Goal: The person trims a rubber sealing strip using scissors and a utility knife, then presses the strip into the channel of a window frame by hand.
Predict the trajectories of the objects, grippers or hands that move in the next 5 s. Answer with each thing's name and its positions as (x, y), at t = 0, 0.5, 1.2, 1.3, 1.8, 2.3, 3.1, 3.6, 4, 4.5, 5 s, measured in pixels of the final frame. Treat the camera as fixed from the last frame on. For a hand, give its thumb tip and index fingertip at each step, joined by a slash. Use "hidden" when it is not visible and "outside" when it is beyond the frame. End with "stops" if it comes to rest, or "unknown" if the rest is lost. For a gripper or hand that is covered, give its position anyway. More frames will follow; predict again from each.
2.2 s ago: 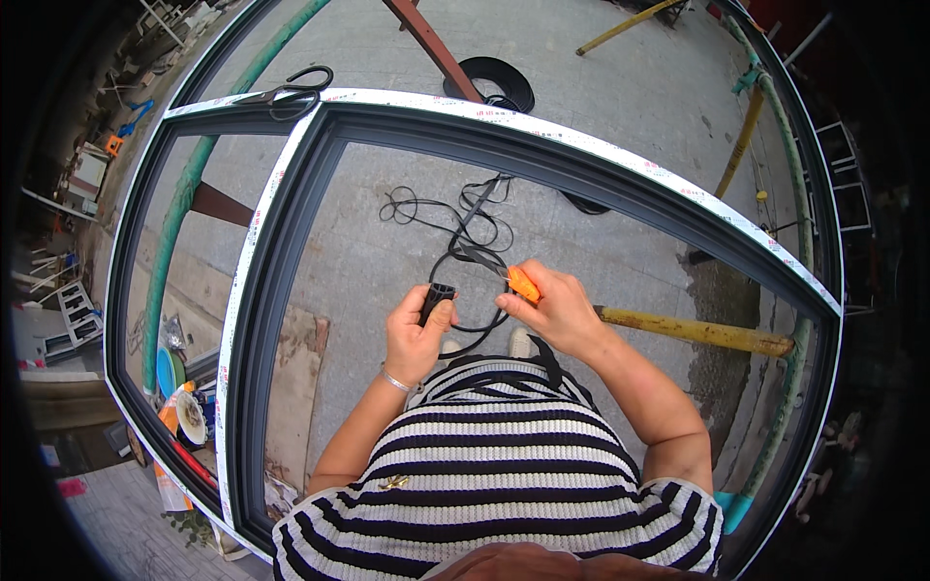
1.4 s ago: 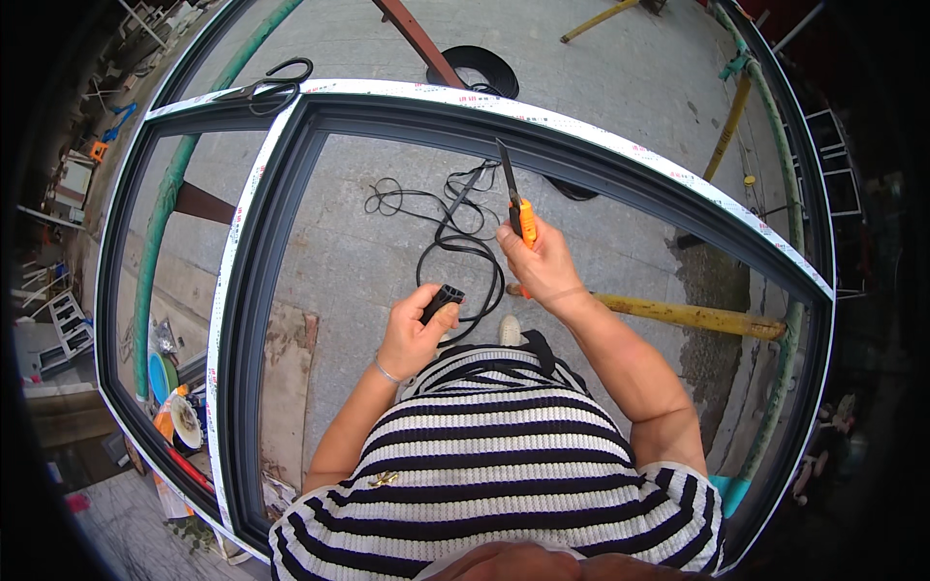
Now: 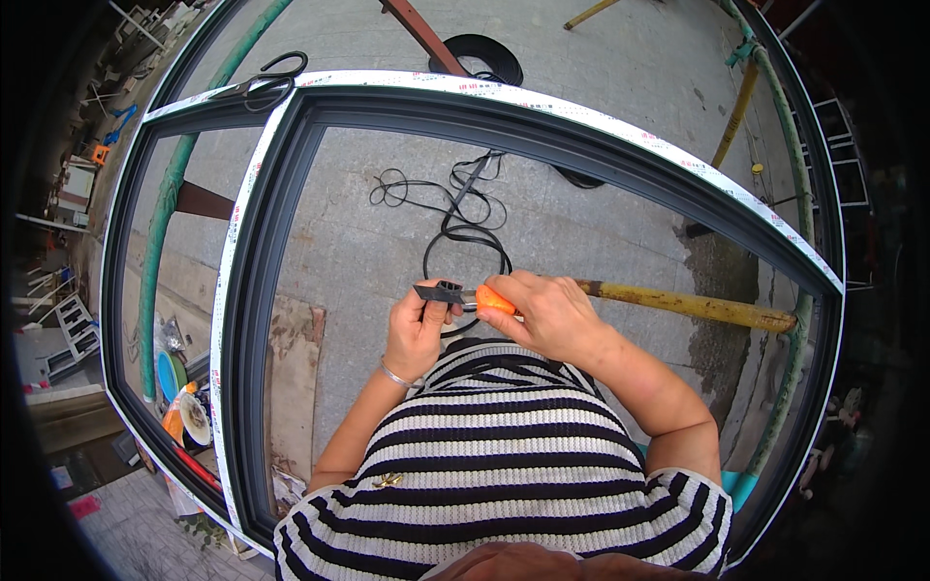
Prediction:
orange utility knife: (487, 301) (494, 301) (495, 300) (495, 300) (544, 264) (485, 266) (475, 274) (528, 258) (527, 267) (520, 275) (496, 283)
black rubber sealing strip: (445, 293) (443, 295) (441, 298) (441, 298) (443, 295) (462, 301) (465, 301) (459, 292) (457, 288) (461, 296) (466, 303)
left hand: (445, 295)/(454, 290) (445, 297)/(455, 292) (443, 300)/(451, 293) (441, 299)/(451, 293) (440, 296)/(445, 291) (464, 303)/(466, 303) (475, 303)/(479, 300) (459, 296)/(470, 293) (459, 294)/(470, 279) (474, 300)/(476, 277) (482, 308)/(479, 286)

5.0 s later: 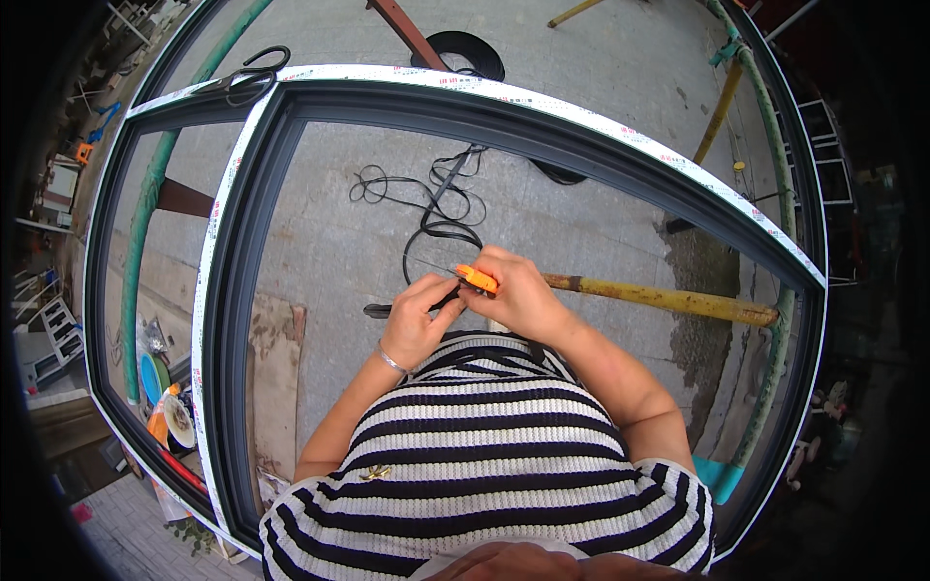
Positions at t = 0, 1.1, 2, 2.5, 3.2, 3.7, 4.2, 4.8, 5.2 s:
orange utility knife: (475, 277) (524, 251) (481, 269) (528, 245) (481, 298) (480, 299) (494, 299) (491, 297) (529, 262)
black rubber sealing strip: (445, 298) (444, 286) (446, 292) (441, 285) (434, 288) stops
left hand: (461, 303)/(458, 281) (447, 292)/(447, 271) (452, 298)/(452, 292) (445, 293)/(447, 286) (443, 303)/(445, 288) (443, 302)/(443, 290) (441, 301)/(442, 289) stops
right hand: (465, 290)/(477, 282) (495, 257)/(503, 261) (468, 286)/(477, 288) (503, 250)/(512, 258) (474, 320)/(489, 292) (471, 319)/(489, 297) (481, 317)/(500, 295) (479, 313)/(501, 291) (514, 271)/(533, 263)

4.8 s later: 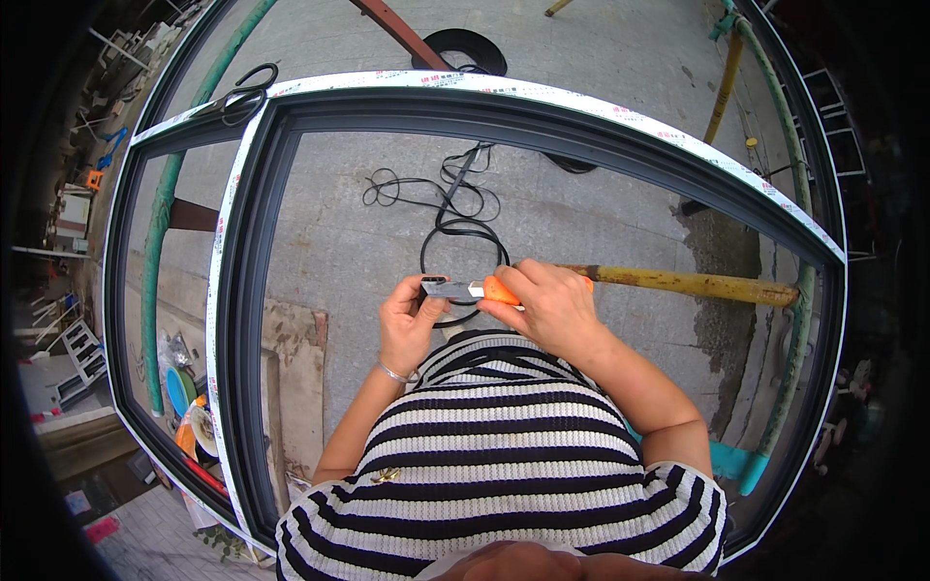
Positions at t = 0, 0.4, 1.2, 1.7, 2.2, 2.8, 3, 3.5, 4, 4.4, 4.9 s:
orange utility knife: (494, 292) (533, 253) (509, 268) (370, 182) (209, 502) (232, 516) stops
large black-handled scissors: (234, 97) (234, 97) (234, 97) (234, 97) (234, 97) (234, 97) (234, 97) (248, 87) (239, 71) (382, 250) (443, 269)
black rubber sealing strip: (432, 285) (434, 287) (433, 275) (390, 294) (349, 341) (345, 372) (346, 371) (316, 354) (317, 336) (353, 295) (391, 279)
left hand: (442, 295)/(443, 283) (441, 293)/(446, 283) (433, 283)/(449, 268) (396, 304)/(407, 284) (359, 345)/(363, 333) (352, 370)/(341, 352) (356, 376)/(351, 358) (319, 362)/(324, 340) (318, 345)/(330, 320) (355, 304)/(371, 285) (396, 290)/(412, 281)
right hand: (484, 309)/(505, 285) (518, 264)/(538, 255) (493, 283)/(514, 265) (374, 196)/(380, 187) (224, 481)/(213, 468) (246, 504)/(232, 489) (219, 481)/(195, 466) (280, 82)/(270, 66) (273, 65)/(246, 45) (442, 261)/(379, 239) (452, 304)/(441, 257)

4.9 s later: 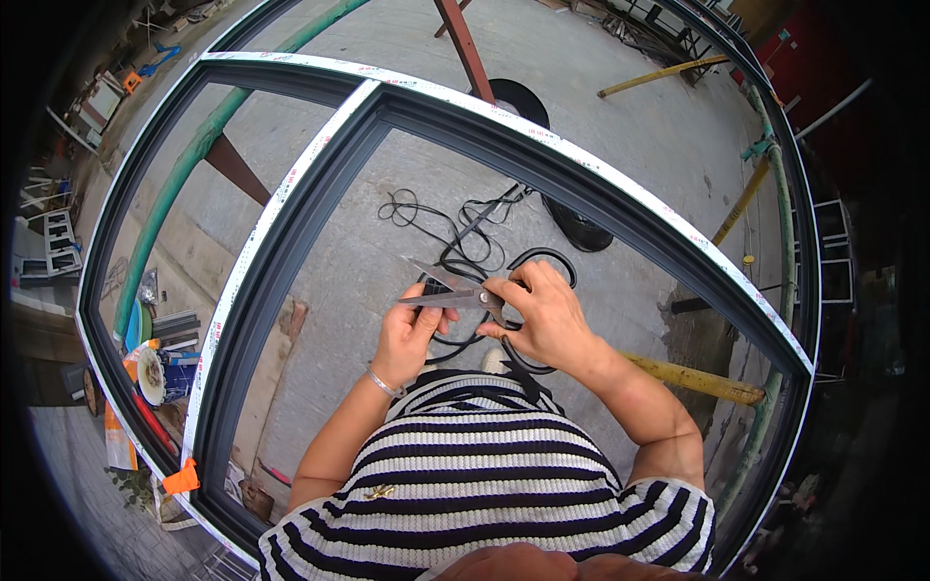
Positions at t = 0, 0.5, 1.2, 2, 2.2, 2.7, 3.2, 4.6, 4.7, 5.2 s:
large black-handled scissors: (493, 298) (504, 299) (509, 295) (509, 295) (509, 294) (511, 289) (514, 287) (522, 292) (522, 291) (516, 288)
black rubber sealing strip: (436, 292) (438, 287) (446, 280) (459, 280) (461, 278) (462, 272) (462, 269) (459, 275) stops
left hand: (441, 303)/(451, 301) (440, 298)/(453, 293) (446, 290)/(458, 285) (464, 295)/(467, 291) (468, 292)/(471, 288) (471, 284)/(475, 286) (472, 284)/(474, 277) stops

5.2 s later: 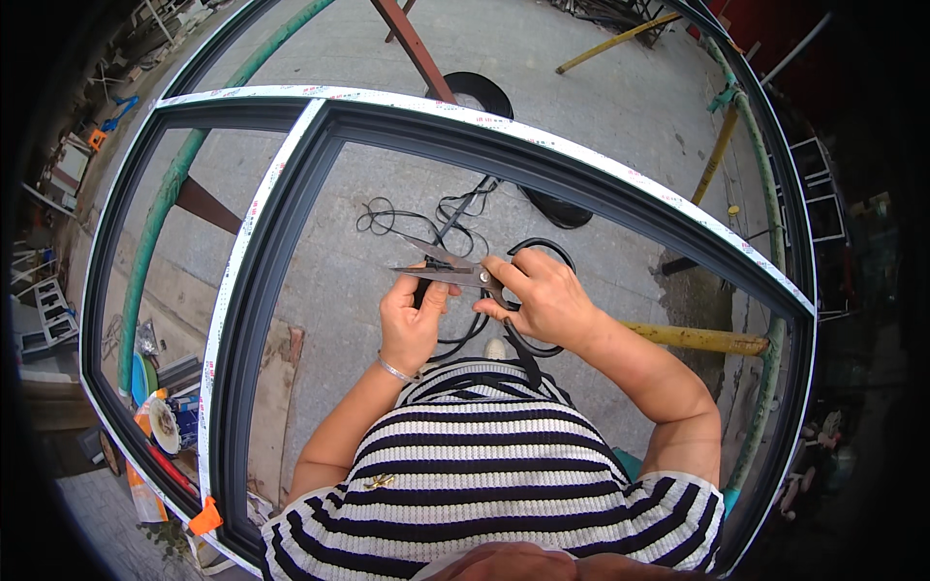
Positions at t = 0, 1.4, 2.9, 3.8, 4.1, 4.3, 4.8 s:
large black-handled scissors: (488, 277) (522, 257) (514, 265) (504, 283) (504, 285) (503, 280) (540, 258)
right hand: (483, 308)/(490, 263) (506, 294)/(521, 254) (505, 289)/(524, 260) (507, 315)/(512, 271) (507, 310)/(510, 269) (507, 306)/(512, 269) (529, 286)/(545, 254)

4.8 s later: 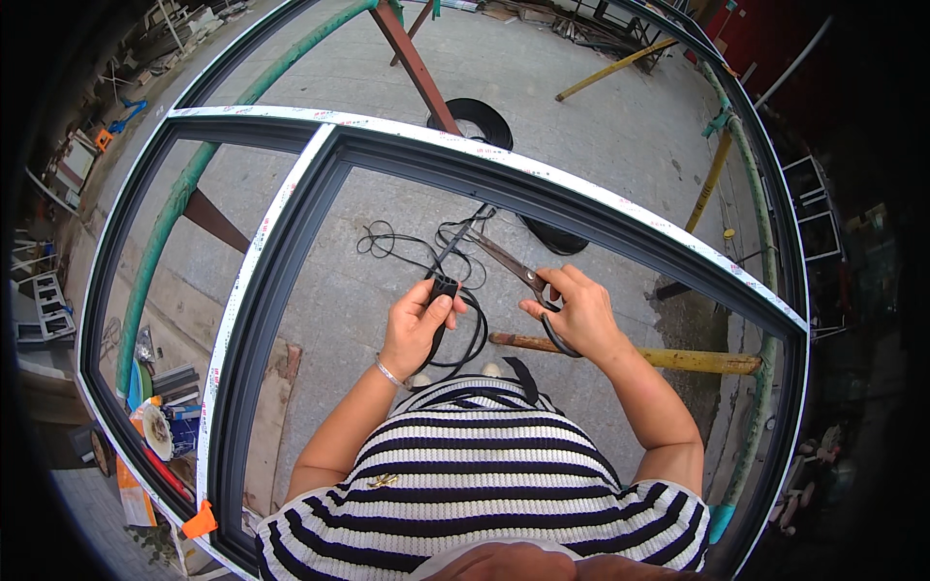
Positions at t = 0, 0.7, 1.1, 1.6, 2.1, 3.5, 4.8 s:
large black-handled scissors: (535, 282) (501, 298) (534, 281) (524, 313) (504, 334) (513, 324) (526, 291)
black rubber sealing strip: (443, 290) (441, 291) (441, 307) (444, 333) (452, 351) (445, 332) (445, 296)
left hand: (447, 298)/(458, 288) (452, 302)/(458, 293) (439, 310)/(460, 310) (433, 340)/(452, 332) (448, 344)/(461, 343) (453, 349)/(448, 328) (449, 304)/(445, 297)
right hand: (524, 308)/(539, 278) (501, 336)/(510, 286) (527, 321)/(532, 271) (528, 339)/(520, 299) (515, 351)/(501, 318) (519, 352)/(513, 310) (509, 326)/(525, 288)

